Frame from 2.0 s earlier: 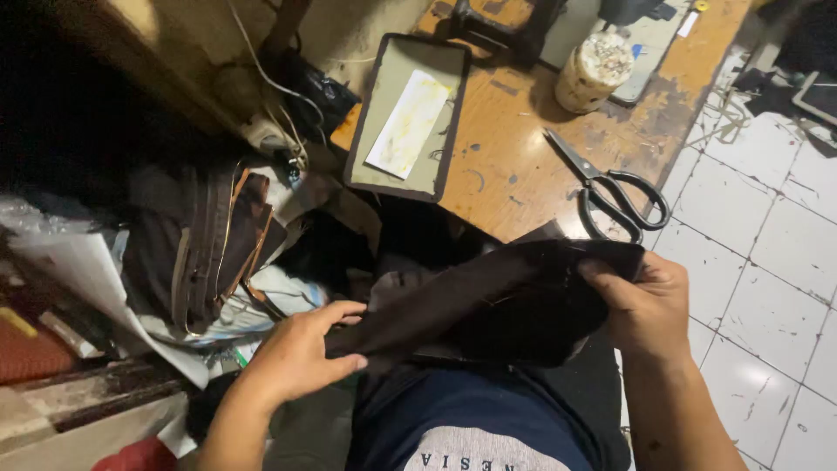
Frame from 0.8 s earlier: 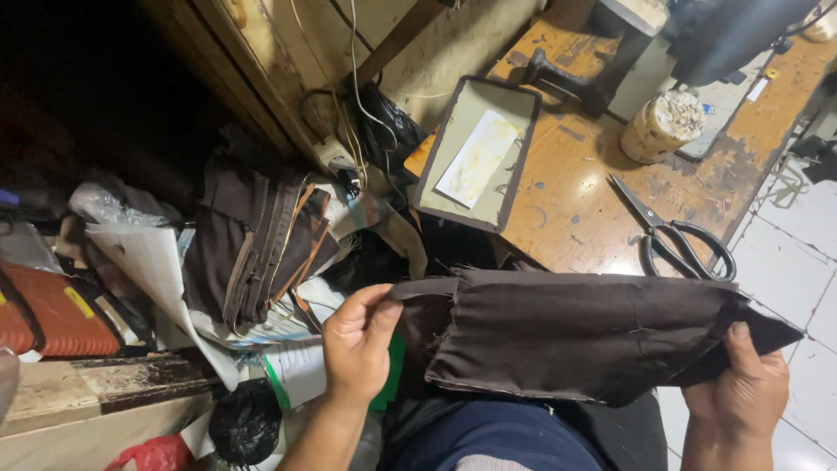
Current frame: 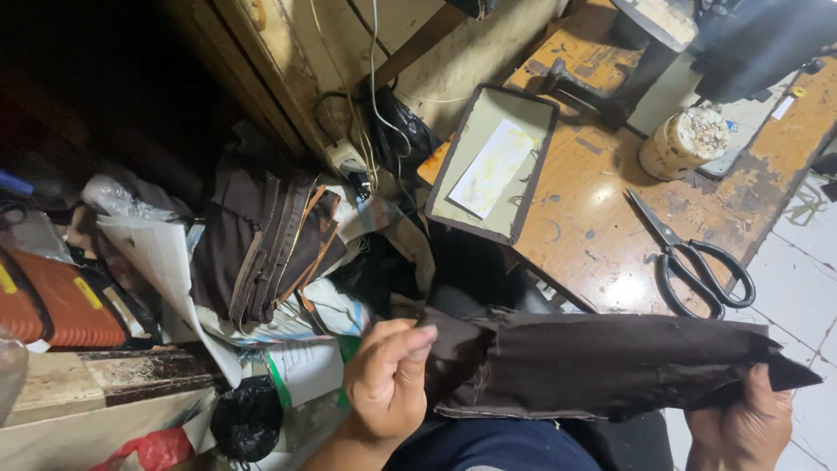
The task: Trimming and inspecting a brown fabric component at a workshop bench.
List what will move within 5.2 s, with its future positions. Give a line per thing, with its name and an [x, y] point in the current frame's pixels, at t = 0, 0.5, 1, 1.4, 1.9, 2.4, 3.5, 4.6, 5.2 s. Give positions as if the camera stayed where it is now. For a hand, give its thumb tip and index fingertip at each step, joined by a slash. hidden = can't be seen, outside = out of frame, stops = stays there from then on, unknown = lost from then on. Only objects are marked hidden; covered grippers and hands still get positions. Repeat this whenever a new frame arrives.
brown fabric piece: [608, 364] [556, 348] [562, 352] [580, 358] [600, 363] [586, 366] [563, 356] [512, 336] [500, 324]
olive brown-edged panel with white strip: [493, 165] [493, 165] [493, 165] [493, 165] [493, 165] [493, 165] [489, 166] [517, 130] outside
left hand: [420, 347]/[426, 332] [396, 307]/[360, 267] [370, 288]/[367, 270] [383, 281]/[376, 267] [401, 282]/[396, 269] [392, 279]/[388, 267] [423, 210]/[422, 216] [428, 169]/[421, 162] [552, 33]/[539, 33]
right hand: [750, 356]/[763, 337] [733, 371]/[743, 352] [730, 388]/[740, 370] [740, 390]/[751, 377] [739, 392]/[756, 375] [725, 405]/[740, 388] outside/[677, 459] [681, 316]/[690, 307] [677, 290]/[689, 283]

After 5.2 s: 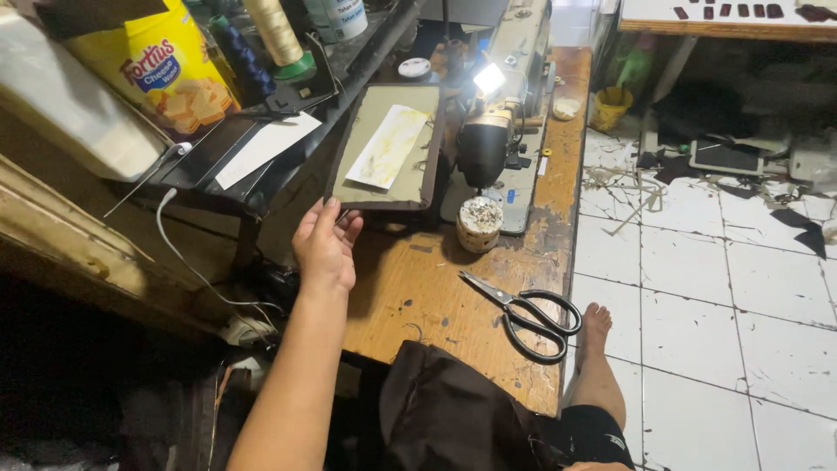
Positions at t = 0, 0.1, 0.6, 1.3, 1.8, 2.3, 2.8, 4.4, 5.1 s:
brown fabric piece: [464, 419] [462, 420] [466, 440] [508, 427] [461, 417] [438, 410] [421, 409] [470, 470] [436, 445]
olive brown-edged panel with white strip: [387, 147] [395, 136] [414, 121] [456, 169] stops
left hand: [335, 199]/[331, 199] [344, 185]/[340, 186] [355, 159]/[366, 170] [359, 358]/[354, 346] [294, 361]/[295, 357] [259, 365]/[257, 368] [237, 368]/[241, 362] outside [244, 432]/[256, 422]
right hand: [590, 314]/[596, 304] [589, 315]/[594, 307] outside [642, 451]/[647, 444] [603, 409]/[609, 397] [599, 402]/[603, 407] [597, 413]/[604, 401] [679, 414]/[670, 417] [627, 465]/[623, 452]

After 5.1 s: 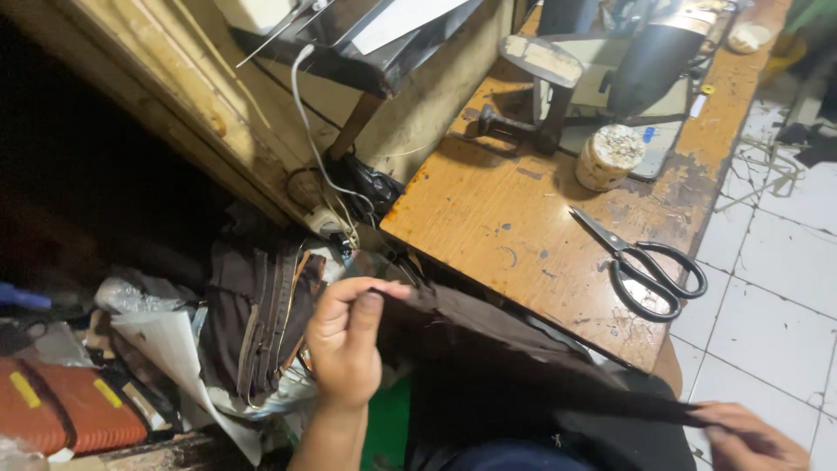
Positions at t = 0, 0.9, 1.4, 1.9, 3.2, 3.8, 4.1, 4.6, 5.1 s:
brown fabric piece: [523, 360] [535, 380] [515, 398] [498, 401] [473, 363] [422, 319] [480, 253] [486, 290] [487, 291]
black-handled scissors: [634, 262] [637, 260] [595, 375] [579, 377] [620, 257] [626, 269] stops
left hand: [372, 295]/[380, 289] [442, 337]/[446, 334] [479, 354]/[480, 349] [484, 357]/[484, 352] [421, 325]/[418, 324] [432, 153]/[428, 150] [565, 92]/[562, 95] [552, 160]/[553, 159] [552, 165]/[549, 161]
right hand: [701, 431]/[700, 419] [642, 289]/[673, 291] [601, 428]/[619, 350] [592, 416]/[615, 360] [633, 306]/[627, 277] [590, 419]/[596, 424] [567, 350]/[562, 339] [572, 365]/[569, 366] [571, 357]/[568, 356]

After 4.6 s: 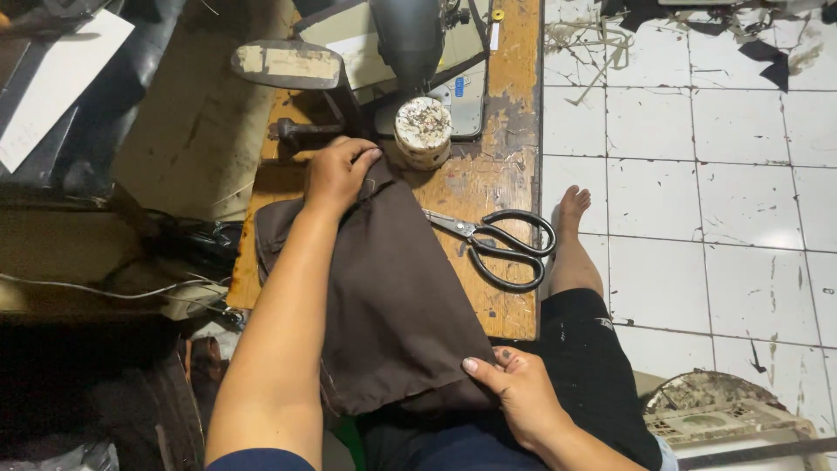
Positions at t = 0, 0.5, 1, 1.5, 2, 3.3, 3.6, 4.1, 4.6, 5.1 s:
brown fabric piece: [386, 294] [388, 294] [391, 295] [403, 296] [416, 299] [394, 300] [368, 275] [368, 275] [370, 279] [364, 282]
iron cobbler's shoe anvil: [320, 98] [320, 98] [320, 98] [320, 98] [325, 94] [334, 116] [346, 136] stops
left hand: [375, 153]/[376, 149] [379, 155]/[376, 151] [379, 159]/[365, 165] [386, 181]/[375, 160] [385, 183]/[371, 159] [370, 184]/[354, 161] [394, 333]/[392, 320] [427, 400]/[432, 400] [446, 409]/[448, 387] [335, 402]/[355, 376]
right hand: [466, 364]/[467, 361] [462, 356]/[461, 352] [458, 358]/[458, 352] [462, 341]/[473, 342] [338, 91]/[330, 46] [340, 140]/[344, 65] [502, 254]/[506, 235] [525, 345]/[529, 343] [472, 387]/[477, 370] [461, 389]/[465, 395]

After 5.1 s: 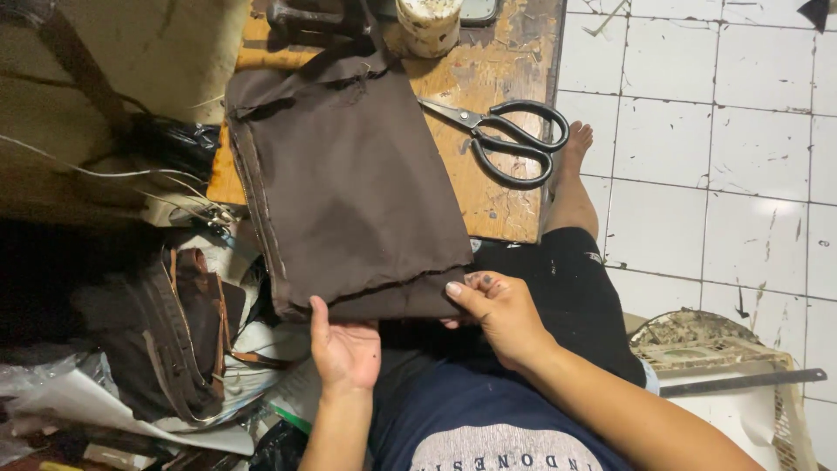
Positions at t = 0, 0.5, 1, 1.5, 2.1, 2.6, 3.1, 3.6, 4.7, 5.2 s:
left hand: [315, 293]/[337, 275] [328, 296]/[349, 274] [408, 295]/[388, 274] [364, 304]/[366, 275] [267, 319]/[282, 290] [279, 314]/[268, 304] [261, 315]/[266, 302] [270, 321]/[270, 315] [257, 336]/[291, 295] [358, 292]/[358, 274]
right hand: [446, 287]/[450, 295] [438, 293]/[439, 297] [446, 301]/[448, 303] [438, 283]/[452, 284] [436, 285]/[440, 291] [432, 295]/[446, 304] [427, 300]/[445, 305] [426, 307]/[447, 309] [428, 310]/[450, 306] [430, 310]/[441, 312]

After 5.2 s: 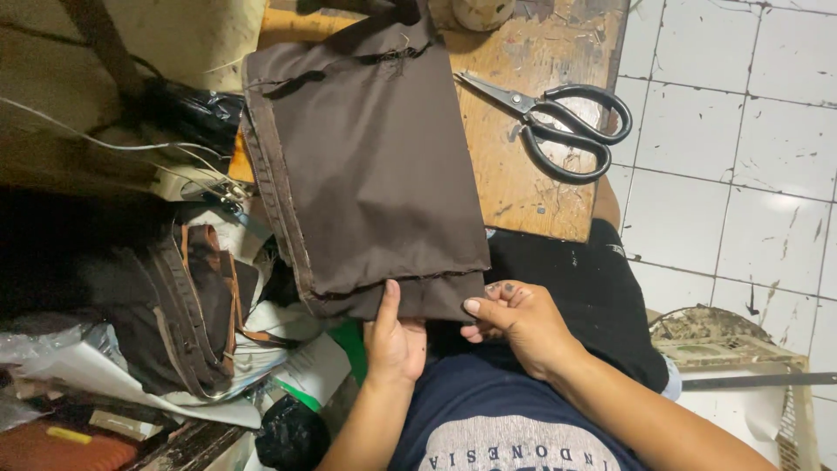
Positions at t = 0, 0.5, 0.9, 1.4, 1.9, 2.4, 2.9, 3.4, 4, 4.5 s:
black-handled scissors: [541, 118] [541, 118] [541, 118] [541, 118] [557, 324] [503, 333] [494, 326] [497, 324] [497, 324] [494, 317]
left hand: [390, 281]/[387, 261] [441, 295]/[426, 273] [452, 300]/[441, 279] [451, 300]/[445, 293] [452, 302]/[441, 285] [451, 298]/[444, 288] [450, 300]/[442, 289] [450, 300]/[441, 291] [450, 301]/[438, 286] [448, 302]/[440, 284]
right hand: [466, 303]/[476, 305] [469, 305]/[484, 306] [476, 304]/[483, 306] [591, 162]/[584, 138] [539, 353]/[539, 325] [487, 348]/[474, 329] [478, 340]/[468, 329] [478, 340]/[484, 351] [477, 342]/[494, 359] [477, 330]/[478, 338]

